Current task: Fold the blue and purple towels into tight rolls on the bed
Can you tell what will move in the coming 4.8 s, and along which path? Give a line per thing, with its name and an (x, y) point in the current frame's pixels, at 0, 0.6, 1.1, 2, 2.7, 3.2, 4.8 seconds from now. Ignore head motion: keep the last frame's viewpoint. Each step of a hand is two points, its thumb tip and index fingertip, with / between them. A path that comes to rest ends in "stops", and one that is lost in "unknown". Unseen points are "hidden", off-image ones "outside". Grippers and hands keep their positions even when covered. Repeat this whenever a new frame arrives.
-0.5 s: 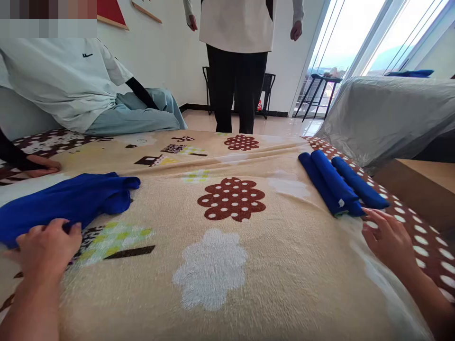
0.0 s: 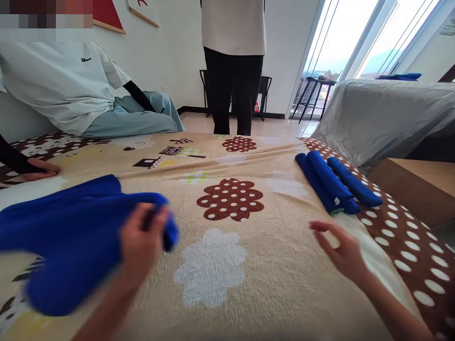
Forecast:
blue towel: (82, 244) (215, 265) (213, 265) (247, 242) (241, 242) (234, 265) (230, 236)
left hand: (174, 210)/(172, 218) (272, 312)/(245, 310) (256, 276)/(248, 300) (210, 323)/(215, 314) (207, 208)/(198, 212) (122, 232)/(113, 232) (158, 211)/(161, 200)
right hand: (318, 233)/(312, 226) (260, 296)/(273, 301) (251, 308)/(264, 299) (296, 272)/(296, 293) (276, 201)/(281, 200) (347, 237)/(352, 232) (297, 198)/(298, 186)

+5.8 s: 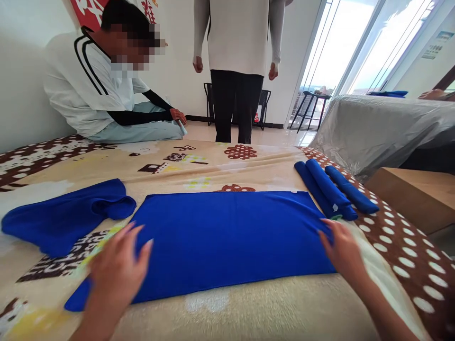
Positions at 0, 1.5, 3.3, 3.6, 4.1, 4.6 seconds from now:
blue towel: (227, 240) (227, 240) (242, 206) (240, 195) (234, 209) (234, 217)
left hand: (171, 233)/(169, 210) (160, 273)/(159, 241) (146, 107)/(129, 99) (179, 119)/(170, 123) (186, 233)/(185, 225) (186, 253)/(180, 245)
right hand: (318, 234)/(317, 223) (338, 286)/(336, 264) unknown

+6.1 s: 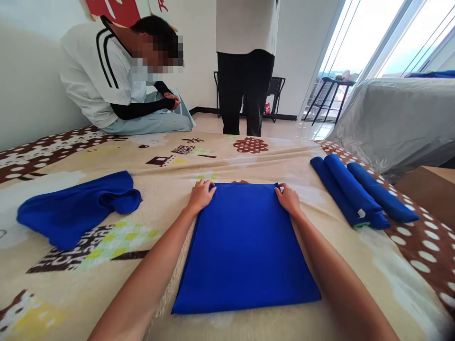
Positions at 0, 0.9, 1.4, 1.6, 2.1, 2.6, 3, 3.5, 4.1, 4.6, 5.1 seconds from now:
left hand: (217, 188)/(214, 183) (212, 184)/(207, 180) (225, 194)/(223, 184) (229, 199)/(230, 188) (194, 308)/(209, 276) (218, 316)/(230, 283) (158, 319)/(191, 299) (192, 329)/(220, 301) (186, 315)/(202, 301) (222, 207)/(221, 194) (235, 202)/(233, 189)
right hand: (274, 189)/(279, 187) (273, 185)/(277, 184) (260, 193)/(262, 183) (260, 198)/(262, 186) (305, 288)/(293, 259) (292, 313)/(283, 281) (324, 305)/(307, 291) (304, 319)/(285, 293) (303, 309)/(294, 296) (266, 206)/(267, 194) (244, 202)/(245, 190)

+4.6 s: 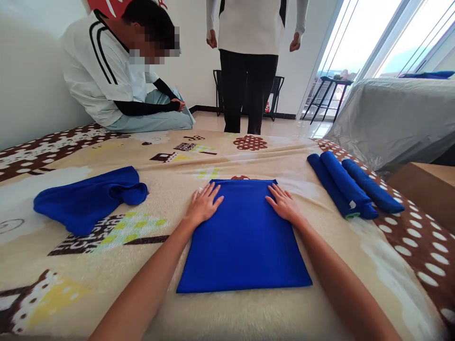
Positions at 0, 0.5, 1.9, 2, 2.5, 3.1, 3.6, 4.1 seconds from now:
left hand: (224, 200)/(222, 188) (235, 195)/(234, 184) (171, 287)/(186, 273) (177, 277)/(186, 265) (182, 273)/(192, 267) (217, 282)/(233, 265) (179, 277)/(195, 264) (181, 278)/(195, 262)
right hand: (265, 199)/(266, 188) (244, 195)/(245, 184) (314, 278)/(303, 271) (310, 270)/(303, 264) (308, 272)/(295, 263) (281, 279)/(262, 259) (303, 273)/(292, 259) (306, 267)/(297, 259)

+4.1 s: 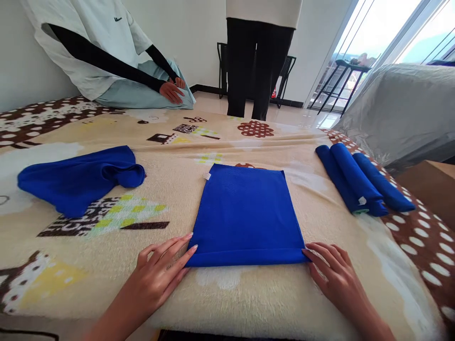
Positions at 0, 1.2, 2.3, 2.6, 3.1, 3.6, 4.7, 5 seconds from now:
left hand: (182, 266)/(197, 251) (180, 264)/(197, 254) (209, 268)/(211, 241) (248, 273)/(260, 246) (190, 268)/(207, 252) (205, 238)/(215, 228) (203, 242)/(214, 222) (196, 248)/(210, 229)
right hand: (312, 261)/(303, 252) (315, 264)/(307, 258) (297, 273)/(295, 246) (267, 275)/(257, 246) (307, 271)/(298, 251) (293, 239)/(287, 231) (294, 250)/(284, 231) (301, 255)/(292, 234)

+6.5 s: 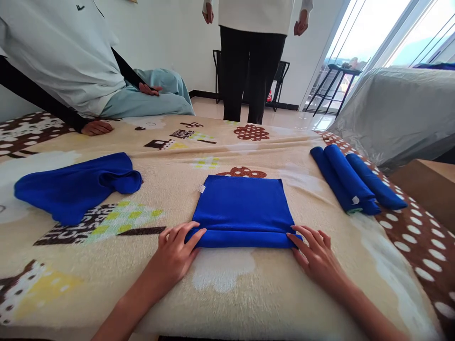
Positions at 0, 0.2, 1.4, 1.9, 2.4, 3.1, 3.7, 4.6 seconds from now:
blue towel: (243, 214) (243, 214) (241, 220) (242, 219) (242, 224) (243, 224) (241, 216) (241, 211)
left hand: (195, 244)/(207, 232) (185, 243)/(200, 233) (229, 258)/(233, 233) (236, 262)/(237, 231) (200, 255)/(202, 238) (196, 251)/(201, 238) (191, 237)/(198, 230) (199, 230)/(211, 214)
right hand: (298, 246)/(289, 237) (300, 244)/(291, 239) (267, 252)/(262, 222) (263, 258)/(257, 225) (291, 251)/(286, 234) (294, 251)/(289, 235) (293, 231)/(289, 223) (283, 228)/(279, 208)

